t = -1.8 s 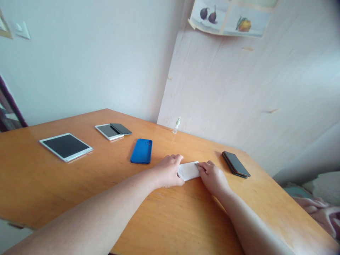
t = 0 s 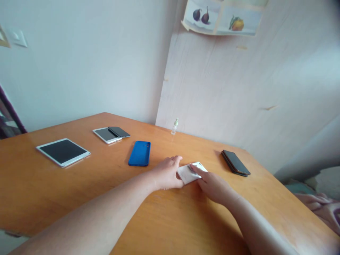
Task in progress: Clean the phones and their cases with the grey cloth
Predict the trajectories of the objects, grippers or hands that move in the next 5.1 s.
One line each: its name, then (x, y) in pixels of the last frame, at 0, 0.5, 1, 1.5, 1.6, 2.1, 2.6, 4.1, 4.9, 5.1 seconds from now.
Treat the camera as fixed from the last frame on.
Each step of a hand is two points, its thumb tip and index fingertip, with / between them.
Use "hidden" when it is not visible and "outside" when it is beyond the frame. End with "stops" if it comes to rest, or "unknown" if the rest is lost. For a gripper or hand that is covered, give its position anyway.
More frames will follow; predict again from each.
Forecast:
small grey cloth: (192, 169) (198, 166) (203, 166) (204, 170) (195, 173) (199, 171) (192, 175) (184, 171) (197, 162) (186, 165)
left hand: (184, 184)/(183, 161) (184, 184)/(183, 165) (184, 185)/(183, 162) (184, 184)/(183, 173) (184, 183)/(183, 173) (183, 183)/(183, 172) (184, 183)/(183, 173) (183, 182)/(183, 165) (183, 183)/(182, 155) (183, 180)/(182, 155)
right hand: (200, 180)/(191, 167) (203, 176)/(195, 164) (207, 175)/(200, 163) (209, 183)/(202, 169) (204, 188)/(195, 173) (202, 173)/(198, 175) (199, 177)/(193, 178) (191, 177)/(183, 173) (196, 171)/(192, 163) (189, 175)/(183, 167)

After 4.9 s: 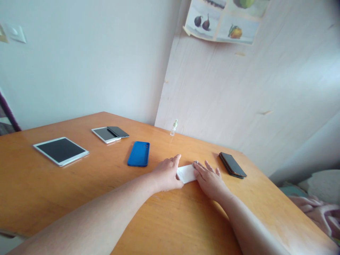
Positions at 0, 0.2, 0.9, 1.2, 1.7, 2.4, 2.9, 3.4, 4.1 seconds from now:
small grey cloth: (195, 164) (184, 166) (199, 165) (189, 171) (195, 171) (198, 169) (188, 170) (180, 169) (198, 162)
left hand: (182, 184)/(181, 156) (182, 182)/(181, 156) (182, 184)/(181, 159) (182, 183)/(181, 174) (181, 181)/(182, 173) (180, 179)/(183, 172) (180, 179)/(183, 171) (180, 179)/(183, 170) (180, 180)/(179, 158)
right hand: (194, 173)/(191, 165) (187, 177)/(181, 168) (199, 174)/(195, 166) (194, 184)/(186, 177) (194, 190)/(190, 181) (193, 188)/(191, 176) (187, 189)/(184, 176) (184, 184)/(180, 175) (190, 169)/(188, 165)

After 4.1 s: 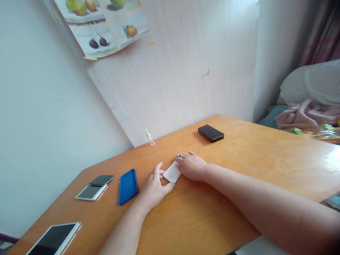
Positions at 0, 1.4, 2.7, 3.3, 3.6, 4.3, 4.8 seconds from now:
small grey cloth: (179, 156) (183, 161) (180, 159) (170, 169) (184, 158) (169, 177) (170, 176)
left hand: (172, 184)/(162, 165) (172, 184)/(171, 173) (174, 185)/(164, 165) (175, 186)/(163, 163) (176, 187)/(172, 173) (176, 185)/(173, 179) (176, 186)/(172, 179)
right hand: (175, 167)/(174, 164) (187, 179)/(182, 167) (180, 170)/(178, 168) (177, 177)/(170, 172) (188, 168)/(183, 163) (183, 185)/(172, 179) (186, 184)/(174, 177)

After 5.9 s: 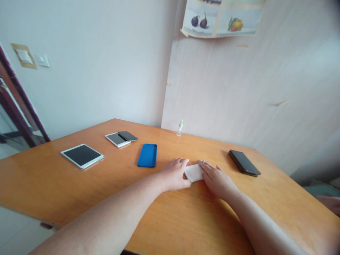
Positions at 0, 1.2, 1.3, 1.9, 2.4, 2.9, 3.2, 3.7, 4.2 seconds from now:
white smartphone: (195, 172) (199, 172) (199, 172) (199, 172) (200, 165) (201, 167) stops
small grey cloth: (202, 163) (212, 173) (212, 173) (212, 173) (212, 162) (211, 161) (212, 158) (215, 156) (216, 156)
left hand: (190, 183)/(189, 164) (191, 183)/(191, 174) (190, 183)/(191, 174) (192, 184)/(190, 173) (194, 168)/(190, 172) (196, 168)/(191, 174) (193, 171)/(190, 173) stops
right hand: (202, 173)/(197, 165) (215, 177)/(215, 182) (215, 175)/(214, 178) (215, 171)/(213, 173) (215, 161)/(215, 162) (211, 159)/(211, 162) (210, 158)/(209, 162) (212, 156)/(210, 160) (213, 157)/(211, 161)

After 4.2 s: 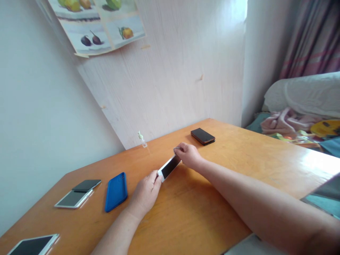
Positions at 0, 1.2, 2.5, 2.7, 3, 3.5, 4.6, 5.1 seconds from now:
small grey cloth: (176, 149) (175, 152) (169, 159) (178, 151) (167, 160) (162, 169) (170, 158) (167, 161)
right hand: (174, 152)/(175, 156) (175, 154)/(175, 157) (168, 161)/(169, 165) (176, 153)/(176, 157) (168, 162)/(169, 166) (165, 166)/(165, 170) (170, 160)/(171, 164) (168, 162)/(169, 166)

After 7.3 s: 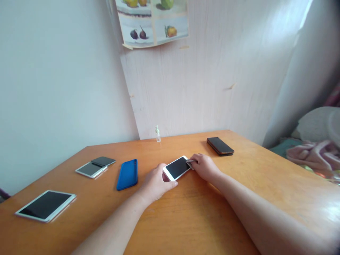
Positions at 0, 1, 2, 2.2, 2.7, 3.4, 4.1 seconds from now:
small grey cloth: (190, 162) (184, 166) (186, 165) (169, 174) (177, 168) (186, 163) (171, 171)
right hand: (193, 163)/(189, 163) (185, 174)/(183, 166) (186, 173)/(185, 165) (175, 186)/(171, 178) (174, 184)/(170, 178) (187, 167)/(187, 162) (177, 181)/(172, 173)

